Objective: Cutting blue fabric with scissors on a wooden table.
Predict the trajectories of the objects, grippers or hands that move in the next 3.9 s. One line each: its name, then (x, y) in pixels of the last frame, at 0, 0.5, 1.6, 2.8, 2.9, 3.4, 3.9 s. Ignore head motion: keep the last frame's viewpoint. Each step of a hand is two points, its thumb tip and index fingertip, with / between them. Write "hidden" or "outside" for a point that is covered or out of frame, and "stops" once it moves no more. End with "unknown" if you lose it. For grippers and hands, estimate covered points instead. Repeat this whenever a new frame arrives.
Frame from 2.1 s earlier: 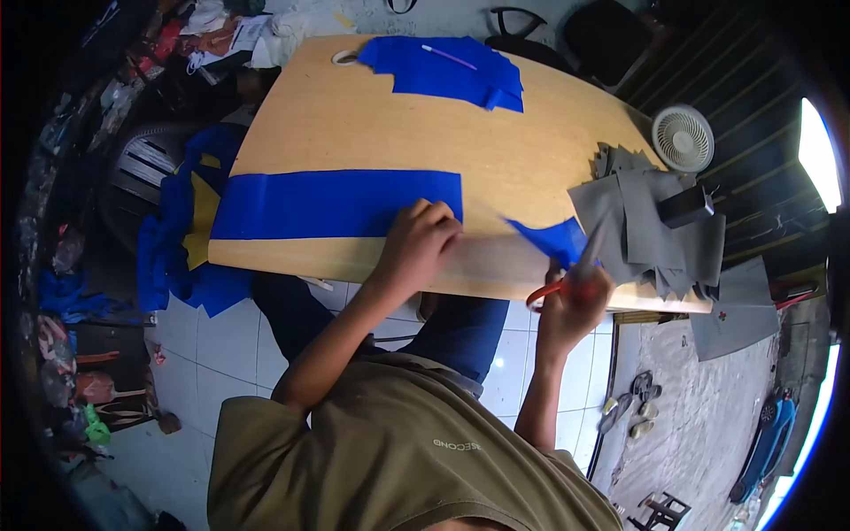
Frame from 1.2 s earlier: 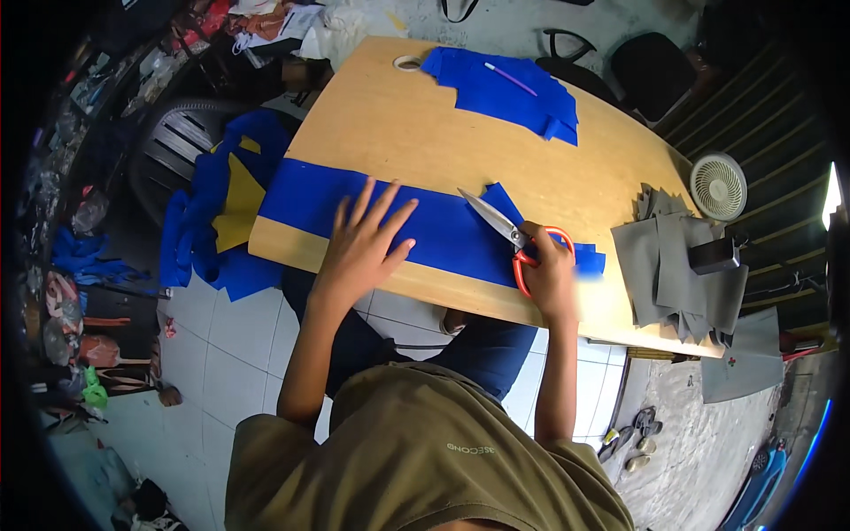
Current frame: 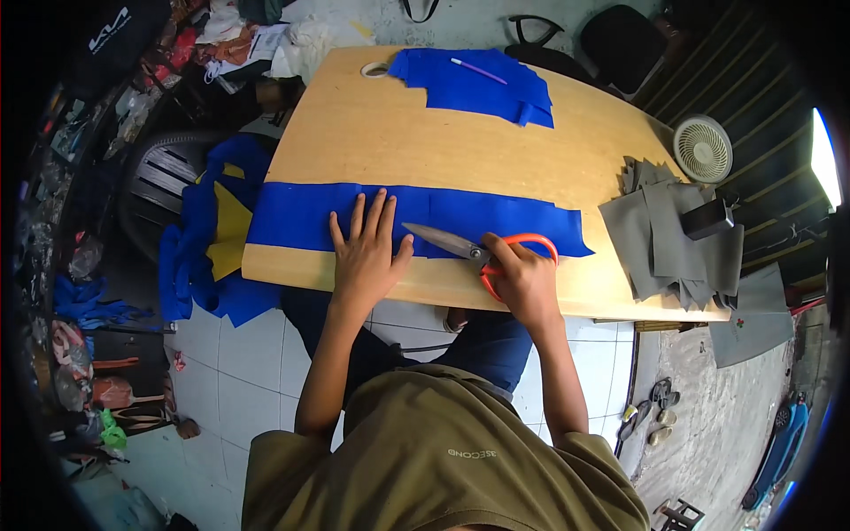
orange-handled scissors: (483, 254) (462, 257) (568, 158) (552, 157) stops
short blue fabric piece: (507, 223) (488, 225) (495, 222) stops
left hand: (406, 240)/(391, 200) (392, 239)/(385, 202) (436, 234)/(405, 195) (401, 234)/(395, 201) stops
right hand: (487, 268)/(484, 238) (471, 264)/(465, 235) (575, 164)/(564, 150) (428, 214)/(426, 179) (429, 213)/(427, 178) (430, 207)/(431, 174) unknown

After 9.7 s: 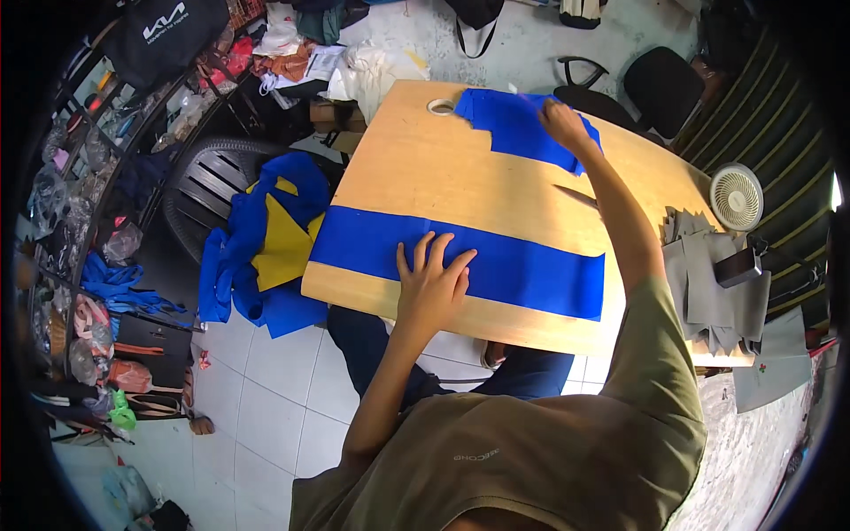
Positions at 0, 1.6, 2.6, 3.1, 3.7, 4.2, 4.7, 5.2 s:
short blue fabric piece: (525, 273) (525, 273) (525, 273) (525, 273) (525, 273) (525, 273) (523, 259) (571, 155)
purple pen: (531, 101) (489, 198) (497, 266) (495, 267) (496, 271) (515, 254) (495, 282) (556, 126)
right hand: (532, 112)/(542, 111) (467, 209)/(467, 216) (467, 278)/(472, 272) (465, 277)/(468, 271) (466, 280)/(470, 274) (492, 244)/(485, 243) (505, 284)/(501, 269) (567, 134)/(562, 123)

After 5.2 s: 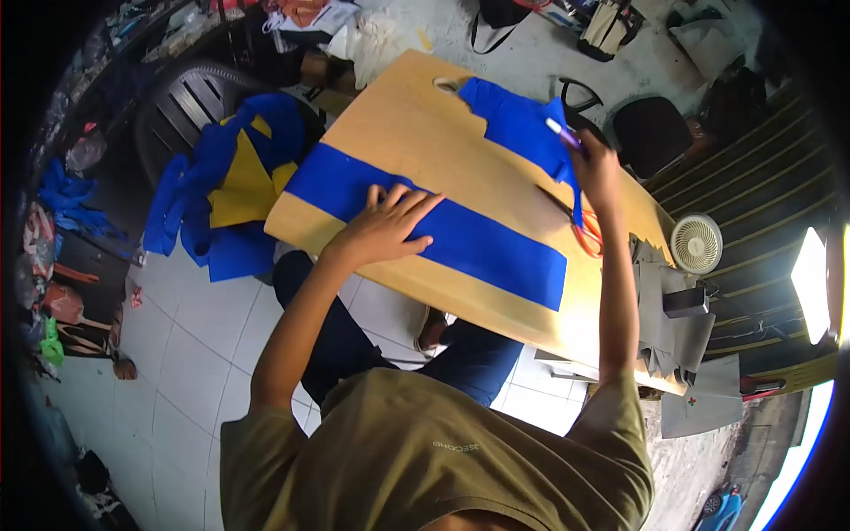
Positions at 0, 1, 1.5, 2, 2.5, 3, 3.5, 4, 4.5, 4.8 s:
orange-handled scissors: (579, 222) (579, 222) (579, 222) (573, 216) (570, 219) (663, 275) (527, 389) (500, 387) (501, 394) (496, 389)
long blue fabric strip: (428, 226) (428, 226) (428, 226) (428, 226) (428, 226) (448, 229) (481, 274) stops
short blue fabric piece: (567, 166) (531, 130) (532, 130) (531, 131) (531, 131) (531, 131) hidden hidden hidden hidden
purple pen: (566, 135) (527, 124) (527, 126) (536, 127) (536, 127) (536, 127) (536, 127) hidden hidden hidden
left hand: (425, 242)/(437, 193) (423, 242)/(434, 197) (421, 242)/(433, 198) (416, 235)/(424, 193) (399, 226)/(407, 197) (434, 230)/(445, 206) (492, 290)/(505, 260) (494, 306)/(507, 262) (491, 316)/(491, 303) (491, 310)/(488, 302)
right hand: (568, 147)/(567, 136) (525, 130)/(525, 116) (527, 139)/(531, 113) (577, 243)/(570, 225) (573, 241)/(566, 219) (637, 275)/(652, 253) (535, 396)/(500, 381) (493, 388)/(484, 394) (502, 394)/(486, 399) (485, 392)/(489, 407)

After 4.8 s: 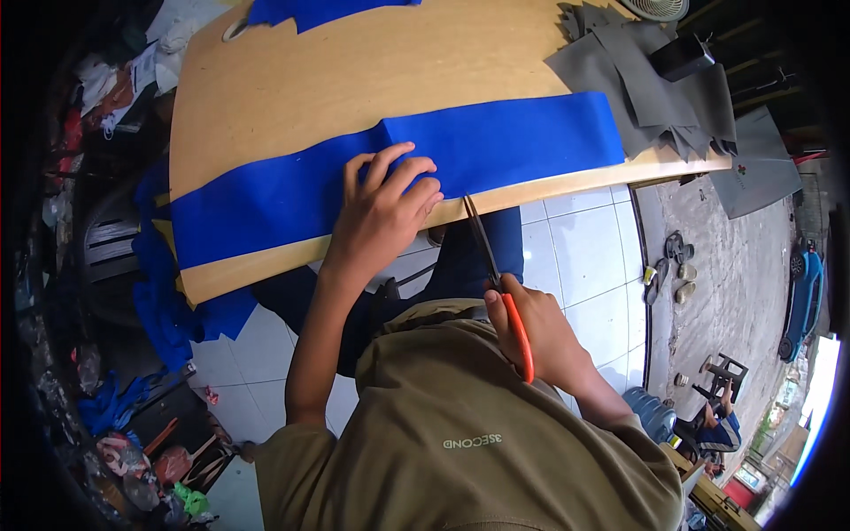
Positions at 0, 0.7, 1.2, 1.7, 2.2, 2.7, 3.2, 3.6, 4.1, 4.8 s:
orange-handled scissors: (498, 283) (486, 263) (498, 279) (495, 272) (481, 252) (475, 220) (481, 222) (465, 236) (471, 225) (476, 229)
long blue fabric strip: (409, 162) (405, 165) (405, 166) (404, 164) (402, 164) (390, 170) stops
left hand: (436, 197)/(426, 190) (440, 208)/(434, 197) (441, 208)/(437, 201) (436, 201)/(432, 196) (434, 205)/(435, 196) (441, 212)/(440, 203) stops
right hand: (486, 294)/(504, 304) (474, 268)/(492, 286) (486, 285)/(500, 296) (488, 284)/(490, 279) (473, 266)/(488, 277) (466, 231)/(484, 246) (471, 234)/(486, 247) (467, 234)/(466, 252) (466, 229)/(477, 250) (470, 236)/(473, 243)

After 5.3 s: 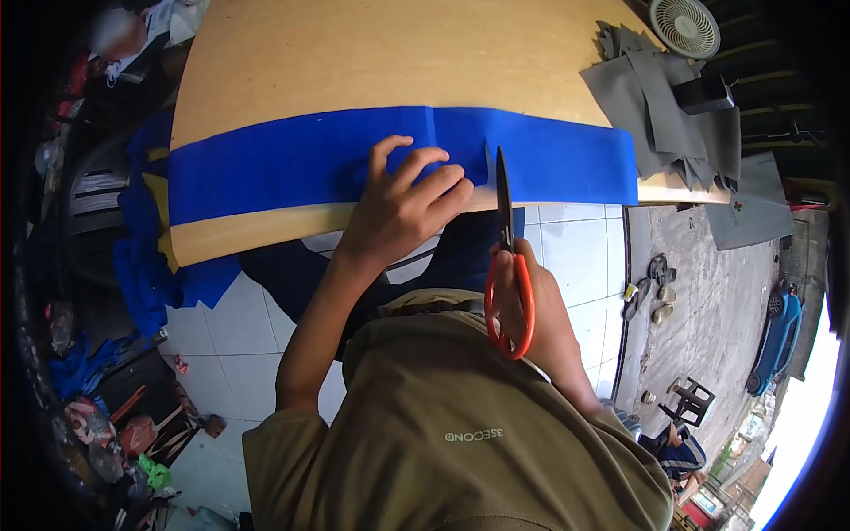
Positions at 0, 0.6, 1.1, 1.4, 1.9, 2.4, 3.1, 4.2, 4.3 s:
orange-handled scissors: (507, 246) (524, 233) (492, 227) (488, 203) (493, 198) (496, 192) (497, 193) (493, 210) (490, 213)
long blue fabric strip: (405, 153) (411, 152) (410, 153) (406, 151) (397, 150) (380, 152) (375, 152) (384, 143) (383, 144)
right hand: (495, 255)/(504, 268) (532, 230)/(513, 230) (486, 229)/(498, 251) (486, 201)/(494, 222) (484, 197)/(495, 199) (486, 194)/(504, 200) (483, 198)/(499, 202) (490, 211)/(489, 214) (487, 215)/(486, 216)

